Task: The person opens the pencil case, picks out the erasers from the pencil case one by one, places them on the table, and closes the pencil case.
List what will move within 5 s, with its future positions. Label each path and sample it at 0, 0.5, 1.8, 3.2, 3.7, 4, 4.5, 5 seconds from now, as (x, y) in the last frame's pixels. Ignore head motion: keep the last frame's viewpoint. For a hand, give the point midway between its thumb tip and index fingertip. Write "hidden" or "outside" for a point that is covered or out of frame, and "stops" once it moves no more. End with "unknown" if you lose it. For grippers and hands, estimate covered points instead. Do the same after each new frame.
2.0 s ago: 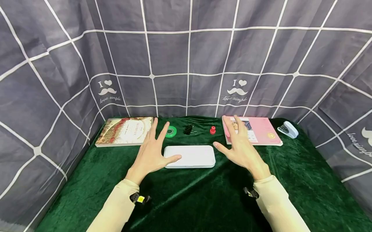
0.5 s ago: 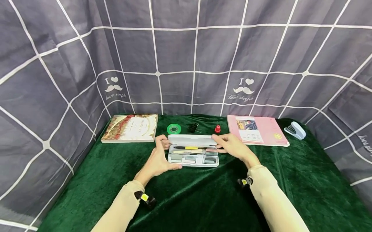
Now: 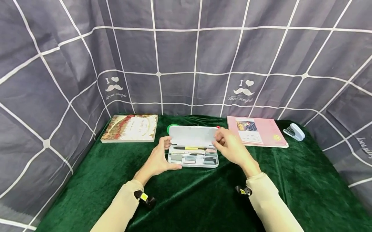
salmon pink eraser: (211, 151) (209, 151) (261, 157) hidden (264, 158) stops
gray-blue rectangular eraser: (211, 155) (211, 155) (211, 155) (238, 147) (266, 168) (266, 170) stops
right hand: (216, 141) (209, 151) (260, 157) (241, 148) (269, 170) (266, 172) (222, 153) (209, 162)

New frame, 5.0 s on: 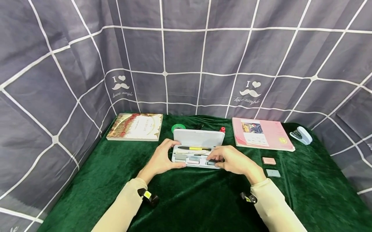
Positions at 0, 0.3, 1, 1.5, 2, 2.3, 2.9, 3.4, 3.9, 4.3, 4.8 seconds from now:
black eraser: (214, 160) (214, 159) (248, 148) (246, 157) stops
light blue eraser: (212, 164) (212, 164) (212, 164) (212, 164) (212, 164) (212, 164) (216, 159) (249, 161) (250, 171) stops
right hand: (213, 163) (216, 160) (249, 151) (247, 158) (242, 149) (219, 154) (220, 159) (252, 164) (250, 171) (220, 150) (195, 159)

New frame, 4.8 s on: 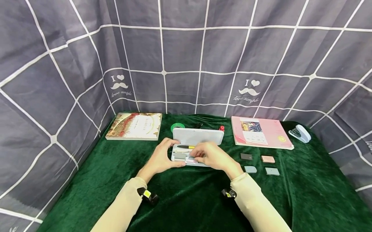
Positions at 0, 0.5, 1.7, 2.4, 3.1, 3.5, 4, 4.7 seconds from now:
blue rounded eraser: (193, 158) (193, 157) (275, 187) stops
pale pink eraser: (193, 161) (193, 161) (193, 161) (193, 161) (191, 160) (204, 151) (271, 177) (281, 206)
right hand: (194, 158) (195, 156) (277, 191) (218, 152) (190, 162) (204, 152) (270, 182) (279, 210)

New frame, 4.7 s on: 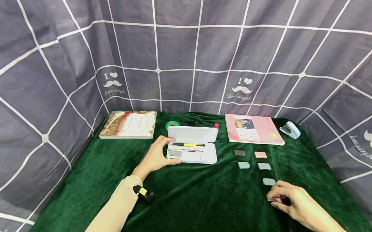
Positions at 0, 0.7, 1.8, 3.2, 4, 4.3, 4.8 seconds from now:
gray-green eraser: (175, 153) (175, 153) (175, 151) (247, 180) stops
right hand: (272, 203) (208, 147) (178, 151) (249, 183) (198, 146) (174, 153) (173, 159)

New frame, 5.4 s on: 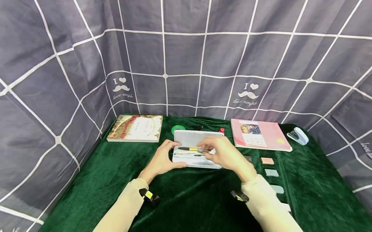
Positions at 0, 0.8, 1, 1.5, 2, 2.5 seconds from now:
gray-green eraser: (203, 150) (261, 191) (260, 199) (260, 204) (260, 204) hidden
right hand: (202, 151) (261, 193) (260, 203) (256, 191) (228, 136) (216, 151)

